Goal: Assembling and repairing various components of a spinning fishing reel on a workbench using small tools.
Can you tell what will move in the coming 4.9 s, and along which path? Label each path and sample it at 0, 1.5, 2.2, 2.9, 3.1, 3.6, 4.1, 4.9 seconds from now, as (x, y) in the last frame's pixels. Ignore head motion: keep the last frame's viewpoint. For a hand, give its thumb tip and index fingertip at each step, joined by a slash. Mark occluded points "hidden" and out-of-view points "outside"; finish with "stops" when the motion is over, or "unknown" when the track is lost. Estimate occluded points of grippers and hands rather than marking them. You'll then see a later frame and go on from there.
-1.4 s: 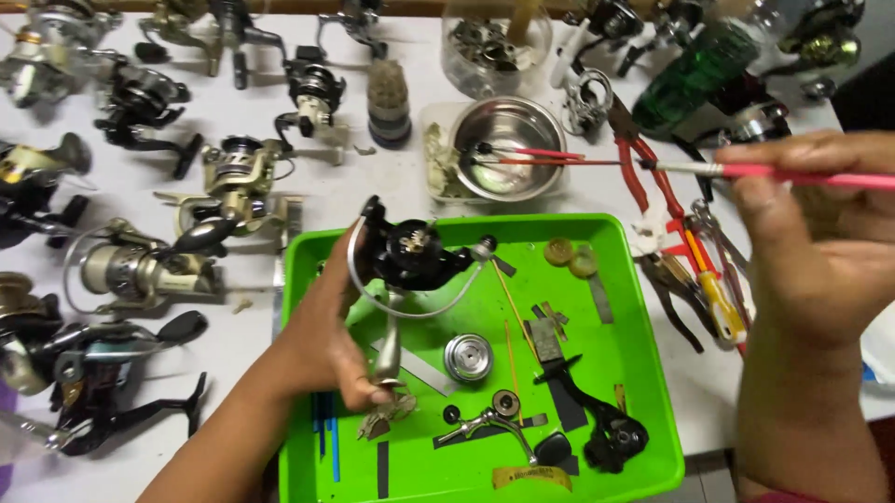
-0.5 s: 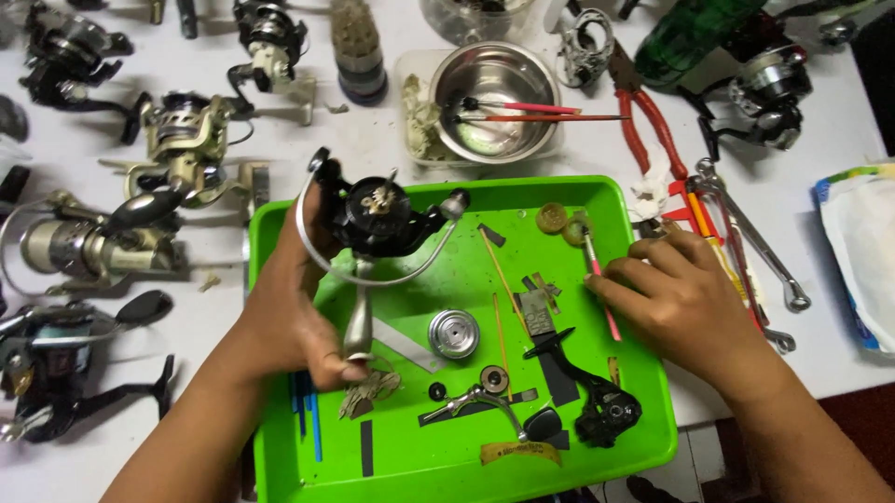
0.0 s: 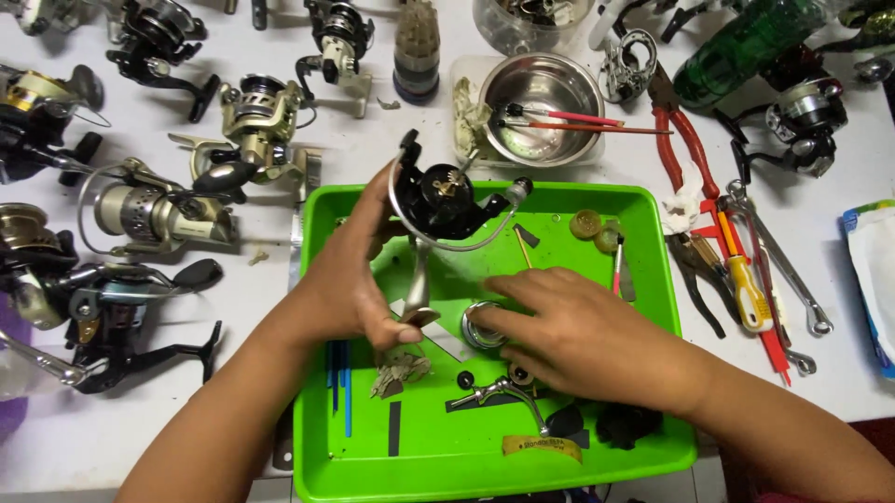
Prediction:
black and silver spinning reel body: (442, 210) (453, 228) (444, 228) (440, 228) (440, 226) (437, 225) (434, 222) (430, 223)
silver spool with blue rings: (484, 326) (552, 154) (486, 186) (479, 188) (478, 187) (470, 180) (463, 178) (460, 188)
left hand: (420, 338)/(398, 163) (425, 354)/(424, 177) (424, 352)/(423, 175) (423, 353)/(419, 173) (423, 352)/(417, 173) (416, 352)/(414, 172) (411, 351)/(408, 170) (414, 353)/(407, 170)
right hand: (509, 353)/(479, 318) (597, 159)/(601, 129) (504, 209)/(520, 173) (505, 218)/(506, 169) (504, 215)/(503, 171) (495, 207)/(498, 166) (492, 200)/(486, 163) (471, 225)/(489, 173)

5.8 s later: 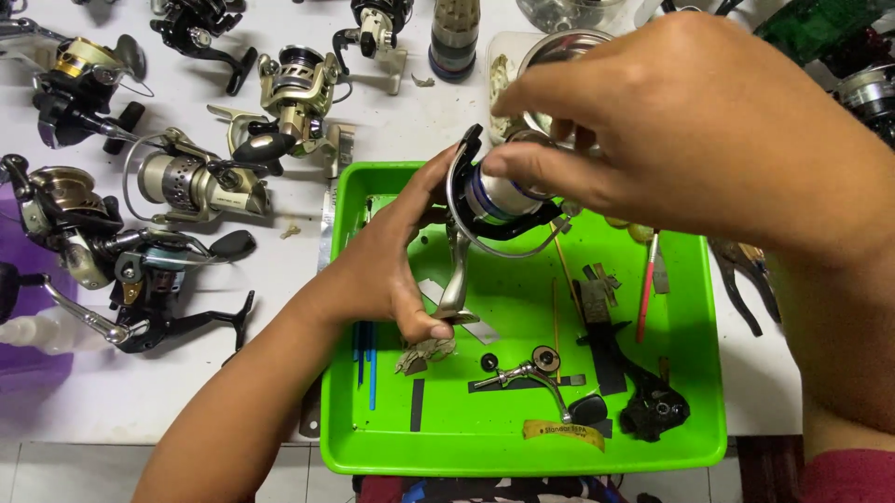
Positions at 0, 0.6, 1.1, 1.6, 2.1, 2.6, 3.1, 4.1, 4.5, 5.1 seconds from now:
black and silver spinning reel body: (475, 207) (463, 200) (476, 209) (435, 174) (438, 197) (432, 214) (417, 210) (429, 211) stops
silver spool with blue rings: (509, 182) (503, 178) (514, 180) (443, 127) (431, 139) (440, 144) (426, 144) (465, 182) (464, 184) (469, 190)
small round drag knob: (545, 359) (545, 359) (545, 359) (545, 359) (544, 362) (580, 245) (574, 123) (493, 152) (496, 158) (507, 169)
left hand: (454, 337)/(459, 149) (447, 334)/(450, 146) (446, 343)/(454, 150) (412, 292)/(401, 117) (419, 314)/(408, 129) (376, 327)/(415, 142) (397, 189)/(436, 140) (447, 225)/(454, 169) (450, 226)/(454, 170) (457, 226)/(452, 176)
right hand: (506, 163)/(518, 120) (524, 197)/(472, 162) (486, 131)/(562, 139) (677, 159)/(692, 130) (563, 376)/(527, 351) (580, 274)/(568, 235) (568, 150)/(590, 97) (509, 177)/(487, 130) (510, 183)/(492, 137) (530, 179)/(503, 159)

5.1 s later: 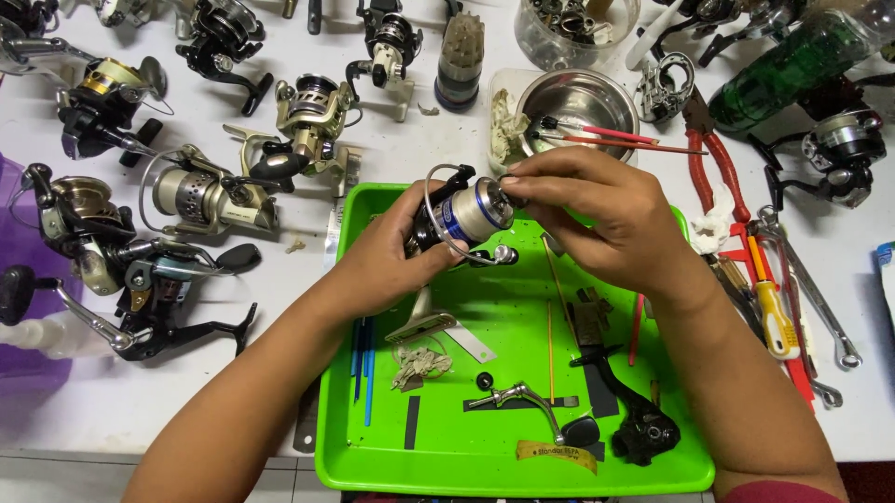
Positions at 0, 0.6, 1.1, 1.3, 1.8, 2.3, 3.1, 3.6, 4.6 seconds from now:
small round drag knob: (510, 194) (517, 195) (508, 205) (509, 213) (510, 210) (512, 209) (514, 214) stops
left hand: (461, 246)/(456, 199) (469, 250)/(440, 182) (471, 259)/(443, 182) (464, 261)/(443, 182) (464, 261)/(438, 181) (464, 262)/(439, 184) (467, 263)/(442, 187) (470, 261)/(446, 186) (476, 268)/(447, 189)
right hand: (531, 204)/(507, 185) (522, 218)/(520, 182) (518, 219)/(515, 197) (522, 216)/(528, 184) (527, 222)/(522, 190) (529, 222)/(518, 196) (525, 223)/(522, 198) (537, 215)/(516, 201) (515, 239)/(512, 206)

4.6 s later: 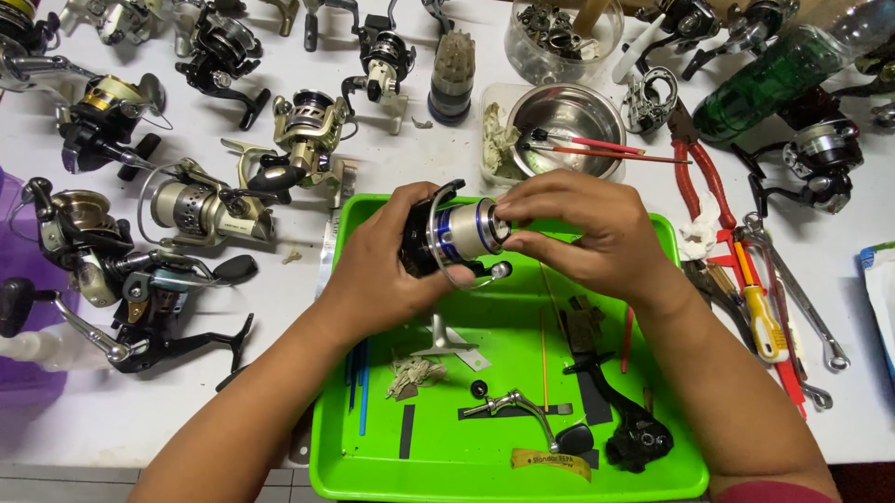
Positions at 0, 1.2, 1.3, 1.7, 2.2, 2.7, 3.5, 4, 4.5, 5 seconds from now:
black and silver spinning reel body: (424, 240) (455, 195) (451, 195) (461, 203) (460, 197) stops
silver spool with blue rings: (470, 231) (495, 196) (492, 195) (505, 199) (500, 198) (498, 191) (501, 196) (502, 198) (502, 197) (503, 191)
small round drag knob: (499, 225) (528, 191) (527, 192) (539, 195) (533, 195) (531, 188) (533, 195) (530, 200) (531, 200) (535, 190)
left hand: (468, 275)/(440, 198) (469, 182)/(467, 151) (486, 203)/(469, 148) (506, 232)/(487, 146) (488, 206)/(479, 151) (502, 224)/(473, 143) (503, 237)/(478, 153) (492, 214)/(476, 151) (492, 216)/(476, 153) (502, 220)/(477, 142)
right hand: (506, 246)/(502, 214) (534, 198)/(529, 173) (534, 196)/(528, 175) (547, 182)/(540, 181) (540, 201)/(532, 183) (539, 201)/(536, 171) (540, 206)/(537, 179) (537, 196)/(539, 207) (538, 194)/(540, 208) (544, 195)/(538, 170)

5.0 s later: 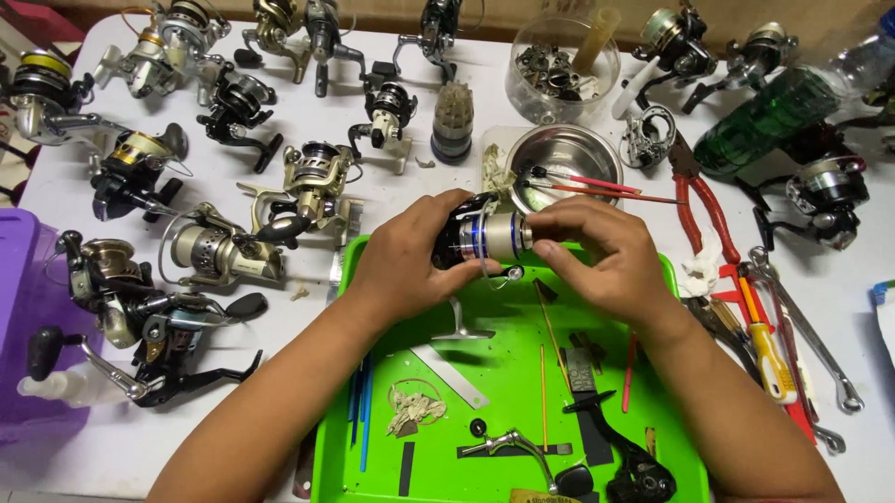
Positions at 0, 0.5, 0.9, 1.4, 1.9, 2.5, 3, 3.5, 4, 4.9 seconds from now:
black and silver spinning reel body: (456, 240) (449, 249) (439, 233) (422, 215) (447, 247) (438, 253) (444, 256) (450, 259) (435, 248) (376, 197)
silver spool with blue rings: (496, 236) (490, 245) (479, 224) (457, 197) (494, 241) (484, 249) (490, 256) (501, 260) (478, 238) (373, 154)
small round drag knob: (527, 236) (523, 244) (503, 221) (472, 187) (529, 246) (519, 249) (525, 257) (534, 257) (512, 227) (435, 190)
left hand: (496, 264)/(471, 190) (494, 278)/(471, 198) (483, 256)/(460, 194) (446, 228)/(437, 184) (488, 274)/(475, 199) (489, 285)/(455, 207) (494, 300)/(470, 207) (488, 295)/(470, 214) (464, 263)/(447, 203) (362, 190)/(367, 158)
right hand: (537, 241)/(531, 216) (529, 248)/(528, 228) (535, 242)/(547, 188) (595, 277)/(597, 241) (545, 271)/(543, 229) (528, 251)/(534, 249) (510, 282)/(511, 230) (514, 282)/(514, 228) (493, 249)/(499, 207) (650, 284)/(656, 253)

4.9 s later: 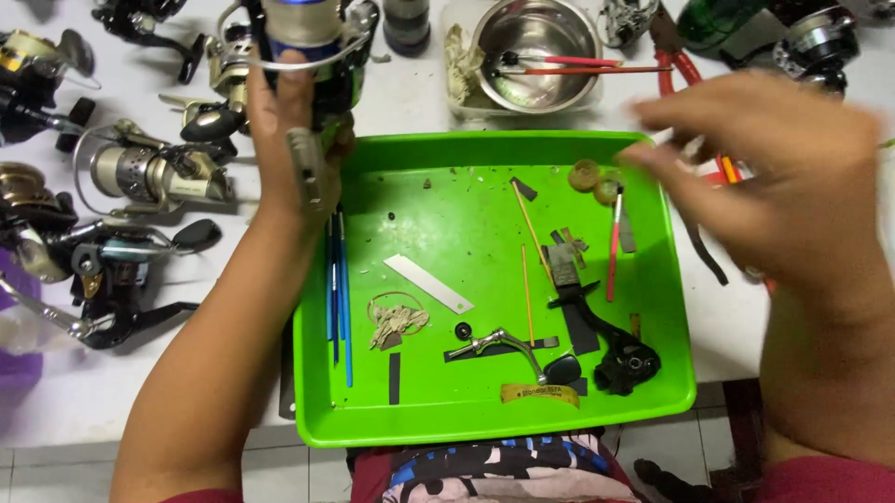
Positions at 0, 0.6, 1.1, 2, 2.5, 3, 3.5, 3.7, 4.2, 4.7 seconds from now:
black and silver spinning reel body: (316, 81) (325, 136) (316, 163) (311, 158) (311, 149) (275, 142) (277, 155) (268, 155) (222, 137) (173, 136)
silver spool with blue rings: (303, 22) (308, 51) (297, 92) (293, 89) (298, 84) (251, 63) (249, 78) (242, 79) (164, 55) (107, 50)
small round drag knob: (379, 47) (300, 9) (289, 59) (285, 52) (292, 48) (238, 20) (233, 42) (228, 41) (131, 11) (65, 1)
left hand: (294, 61)/(301, 36) (290, 103)/(327, 80) (273, 135)/(307, 104) (270, 126)/(290, 91) (274, 123)/(293, 91) (226, 114)/(279, 114) (256, 124)/(260, 91) (208, 124)/(284, 102) (165, 119)/(264, 111) (71, 107)/(233, 105)
right hand: (634, 143)/(640, 105) (782, 105)/(792, 77) (477, 77)/(480, 49) (456, 68)/(461, 72) (456, 76)/(471, 79) (456, 77)/(474, 81) (486, 71)/(482, 60) (585, 155)/(586, 137) (632, 275)/(621, 268) (396, 230)/(345, 204)

